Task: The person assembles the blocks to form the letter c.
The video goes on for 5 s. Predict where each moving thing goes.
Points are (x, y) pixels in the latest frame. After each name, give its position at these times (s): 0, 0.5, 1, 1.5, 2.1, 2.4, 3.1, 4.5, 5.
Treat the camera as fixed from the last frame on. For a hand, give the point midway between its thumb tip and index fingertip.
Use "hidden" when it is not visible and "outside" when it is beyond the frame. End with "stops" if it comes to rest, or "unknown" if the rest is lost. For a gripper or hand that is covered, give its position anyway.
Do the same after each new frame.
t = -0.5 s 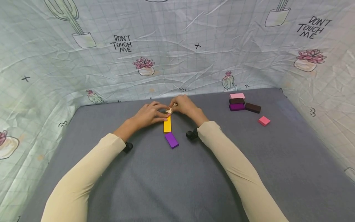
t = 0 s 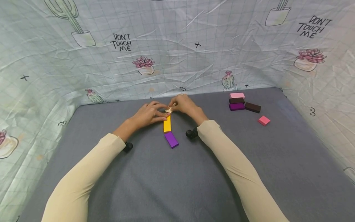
right hand: (169, 108) (169, 108) (168, 108) (174, 104) (207, 100) (224, 100) (235, 98) (250, 104) (254, 109)

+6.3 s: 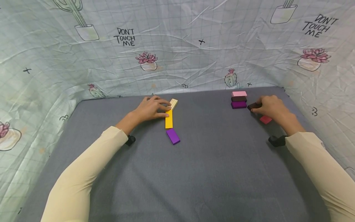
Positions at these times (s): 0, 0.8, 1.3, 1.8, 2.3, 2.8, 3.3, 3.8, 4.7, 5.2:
dark brown block: (255, 107) (247, 100) (240, 100) (227, 100) (217, 100) (206, 99) (197, 100) (186, 101) (183, 98) (182, 98)
right hand: (255, 108) (243, 102) (234, 102) (223, 103) (213, 102) (203, 101) (194, 102) (187, 100) (184, 97) (183, 98)

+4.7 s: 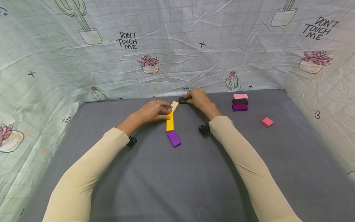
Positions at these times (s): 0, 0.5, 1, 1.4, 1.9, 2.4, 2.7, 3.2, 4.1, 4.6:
right hand: (185, 100) (185, 100) (185, 100) (185, 100) (186, 101) (190, 100) (198, 100) (214, 101) (230, 100) (236, 99)

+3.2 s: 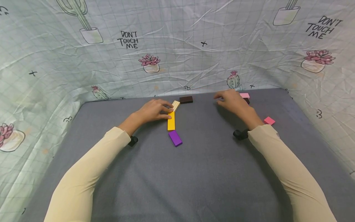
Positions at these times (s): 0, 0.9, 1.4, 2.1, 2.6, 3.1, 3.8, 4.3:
dark brown block: (247, 101) (247, 101) (247, 101) (247, 101) (247, 101) (240, 101) (233, 101) (231, 104)
right hand: (215, 100) (231, 99) (238, 99) (239, 100) (239, 99) (236, 99) (231, 101) (230, 105)

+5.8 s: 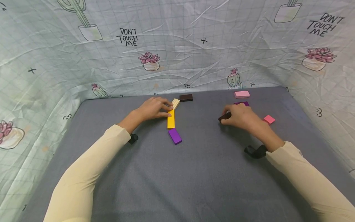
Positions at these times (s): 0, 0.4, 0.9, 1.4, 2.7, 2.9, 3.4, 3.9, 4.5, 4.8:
dark brown block: (225, 117) (220, 121) (215, 127) (207, 131) (196, 140) (195, 141) (192, 144) stops
right hand: (222, 120) (216, 124) (211, 130) (203, 135) (201, 142) (200, 144) (195, 149) stops

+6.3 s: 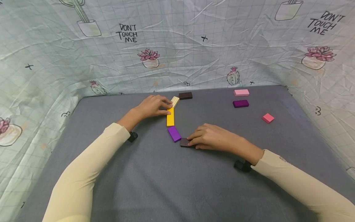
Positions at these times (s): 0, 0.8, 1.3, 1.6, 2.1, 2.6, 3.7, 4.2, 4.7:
dark purple block: (241, 104) (241, 104) (241, 104) (241, 104) (241, 104) (240, 104) (238, 103) (237, 102) (233, 102)
right hand: (191, 148) (191, 148) (198, 136) (213, 121) (231, 108) (241, 105) (234, 106) (235, 104) (230, 103)

